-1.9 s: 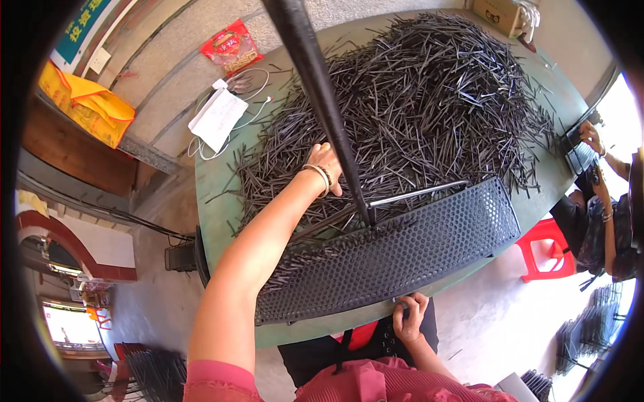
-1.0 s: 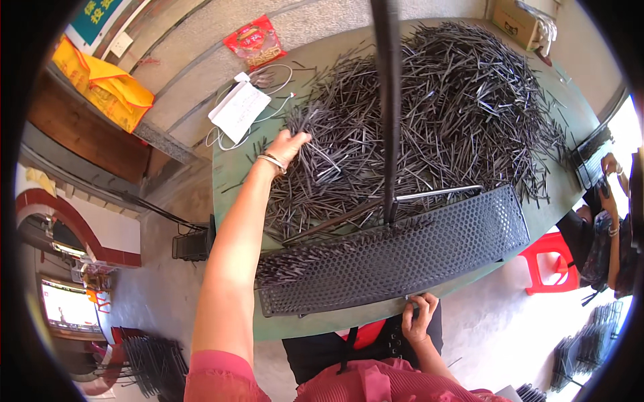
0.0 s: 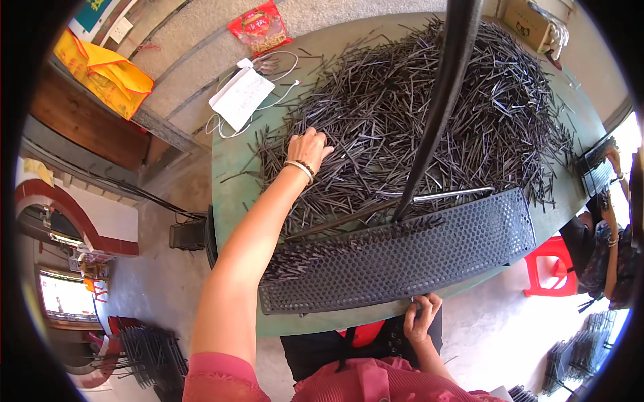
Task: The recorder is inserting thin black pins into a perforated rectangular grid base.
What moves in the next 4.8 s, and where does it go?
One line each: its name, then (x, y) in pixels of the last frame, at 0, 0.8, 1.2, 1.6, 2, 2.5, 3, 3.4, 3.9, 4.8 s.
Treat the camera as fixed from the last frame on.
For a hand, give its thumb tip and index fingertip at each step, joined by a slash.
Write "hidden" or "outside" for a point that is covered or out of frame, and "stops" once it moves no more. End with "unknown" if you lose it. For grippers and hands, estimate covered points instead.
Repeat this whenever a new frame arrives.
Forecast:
bundle of thin black pins: (324, 139) (327, 144) (337, 147) (299, 130) (302, 153) (247, 168) (261, 174) (254, 176) (256, 174) (339, 330)
left hand: (331, 147)/(321, 146) (340, 173)/(330, 156) (337, 170)/(330, 153) (311, 124)/(311, 124) (304, 126)/(305, 132) (262, 169)/(256, 160) (273, 172)/(269, 169) (266, 171)/(259, 166) (269, 171)/(266, 168) (354, 335)/(363, 326)
right hand: (414, 306)/(416, 298) (415, 306)/(416, 300) (414, 305)/(416, 299) (416, 305)/(418, 298) (417, 304)/(420, 297) (426, 304)/(429, 295) (431, 302)/(433, 295) (428, 303)/(431, 293) (427, 303)/(431, 295) (388, 303)/(378, 292)

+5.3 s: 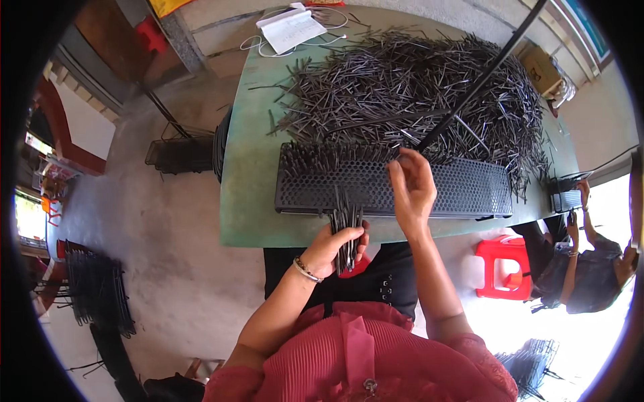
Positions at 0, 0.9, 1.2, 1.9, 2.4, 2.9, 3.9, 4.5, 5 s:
thin black pin: (394, 161) (363, 163) hidden hidden hidden hidden hidden hidden hidden
right hand: (392, 165)/(401, 151) (352, 152)/(352, 142) (351, 150)/(352, 142) (346, 198)/(353, 193) (371, 143)/(374, 138) (362, 146)/(369, 139) (364, 149)/(367, 140) (362, 149)/(362, 142) (362, 153)/(361, 142)

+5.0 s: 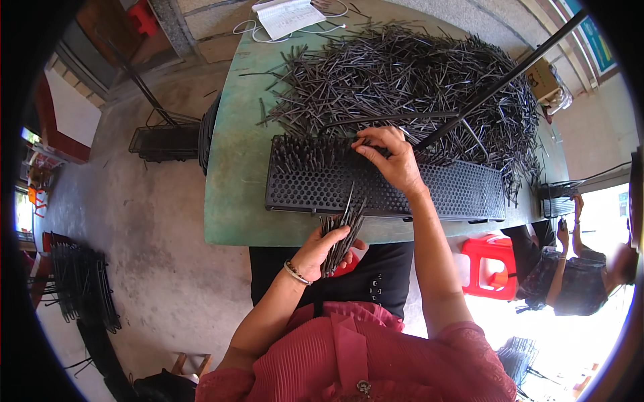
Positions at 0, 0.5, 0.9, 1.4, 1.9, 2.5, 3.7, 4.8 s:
right hand: (361, 150)/(360, 139) (356, 158)/(350, 146) (362, 152)/(359, 139) (382, 159)/(380, 155) (379, 140)/(382, 132) (368, 149)/(371, 141) (388, 137)/(390, 131) (385, 145)/(388, 130)

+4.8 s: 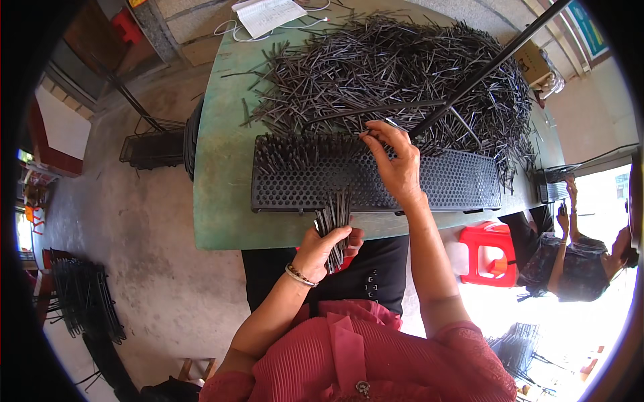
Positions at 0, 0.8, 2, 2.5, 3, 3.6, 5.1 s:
right hand: (370, 139)/(373, 123) (359, 146)/(358, 134) (344, 137)/(346, 126) (343, 144)/(343, 131) (333, 157)/(330, 144) (339, 196)/(344, 189) (349, 147)/(350, 134)

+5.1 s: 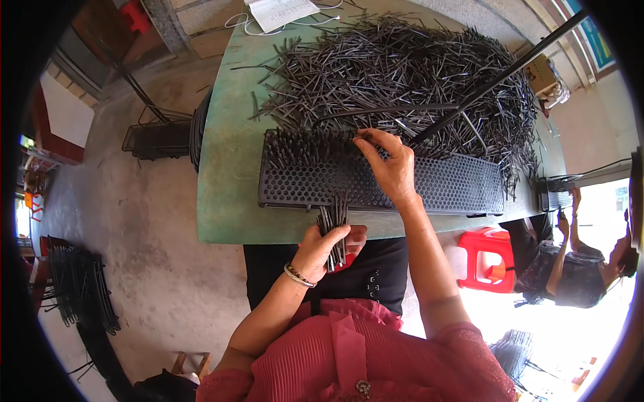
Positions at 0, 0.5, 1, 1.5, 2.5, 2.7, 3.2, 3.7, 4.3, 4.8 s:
few thin black pins: hidden hidden hidden hidden hidden hidden hidden hidden (340, 215) (336, 143)
left hand: (346, 228)/(350, 227) (345, 228)/(352, 227) (341, 224)/(348, 221) (351, 228)/(357, 219) (346, 230)/(352, 224) (345, 230)/(351, 224) (344, 227)/(350, 219) (340, 229)/(348, 223) (333, 221)/(340, 212) (334, 226)/(341, 217)
right hand: (360, 145)/(361, 133) (354, 153)/(353, 137) (352, 172)/(356, 165) (346, 190)/(347, 190) (344, 150)/(346, 137) (344, 154)/(344, 141) (345, 143)/(346, 132) (336, 156)/(335, 146) (344, 191)/(342, 186) (342, 138)/(344, 127)

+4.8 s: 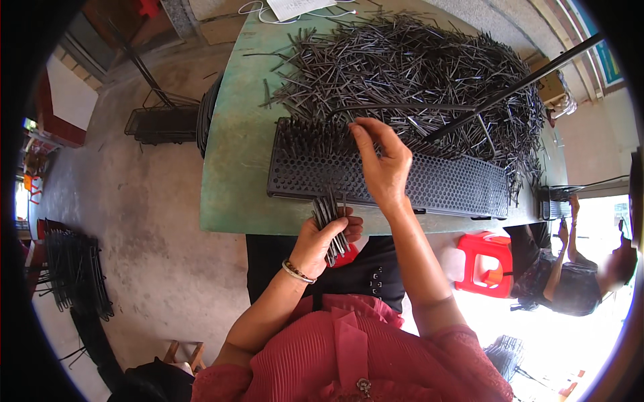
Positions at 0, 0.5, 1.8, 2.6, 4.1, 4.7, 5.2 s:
bundle of thin black pins: (330, 226) (329, 226) (324, 221) (332, 222) (329, 222) (338, 223) (344, 219)
left hand: (343, 220)/(350, 211) (344, 220)/(351, 212) (340, 221)/(346, 204) (345, 218)/(354, 209) (342, 216)/(353, 211) (355, 218)/(361, 207) (360, 216)/(365, 209)
right hand: (358, 131)/(361, 120) (356, 135)/(361, 124) (343, 189)/(345, 184) (370, 136)/(368, 127) (356, 155)/(354, 141) (367, 189)/(366, 184) (377, 184)/(375, 180)

